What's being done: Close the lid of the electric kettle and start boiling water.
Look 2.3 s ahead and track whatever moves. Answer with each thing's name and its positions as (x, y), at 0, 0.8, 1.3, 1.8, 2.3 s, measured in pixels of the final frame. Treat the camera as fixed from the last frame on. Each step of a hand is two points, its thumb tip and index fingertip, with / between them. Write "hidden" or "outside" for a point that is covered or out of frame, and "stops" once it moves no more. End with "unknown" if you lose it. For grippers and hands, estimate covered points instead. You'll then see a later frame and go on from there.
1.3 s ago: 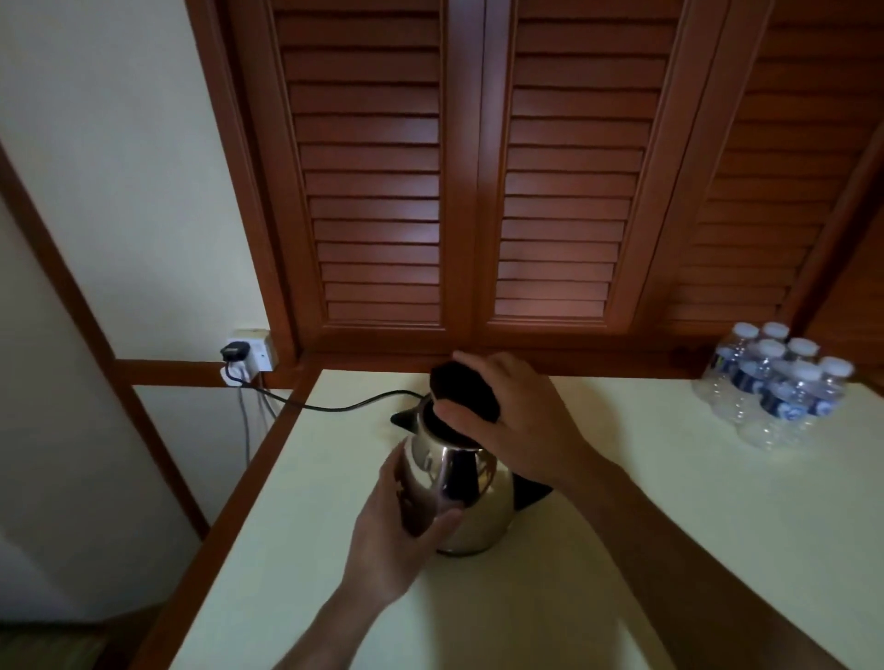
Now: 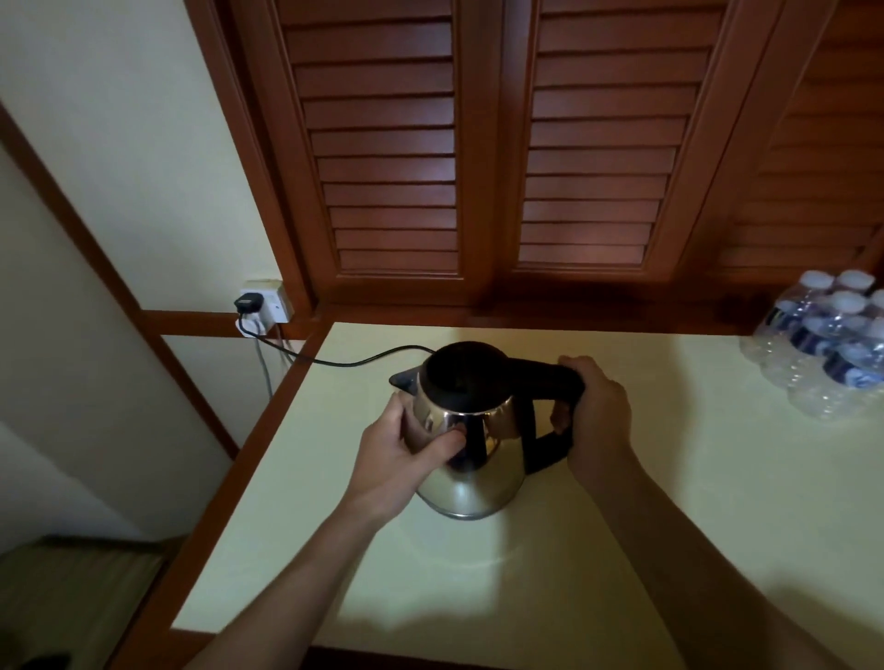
stainless steel electric kettle with black lid and handle: (470, 435) (472, 329) (473, 321) (465, 327) (467, 328)
left hand: (460, 436)/(432, 422) (464, 318)/(448, 313) (469, 310)/(455, 305) (467, 340)/(447, 313) (471, 354)/(448, 314)
right hand: (561, 360)/(556, 402) (557, 269)/(554, 291) (557, 272)/(551, 289) (547, 277)/(539, 292) (554, 261)/(534, 298)

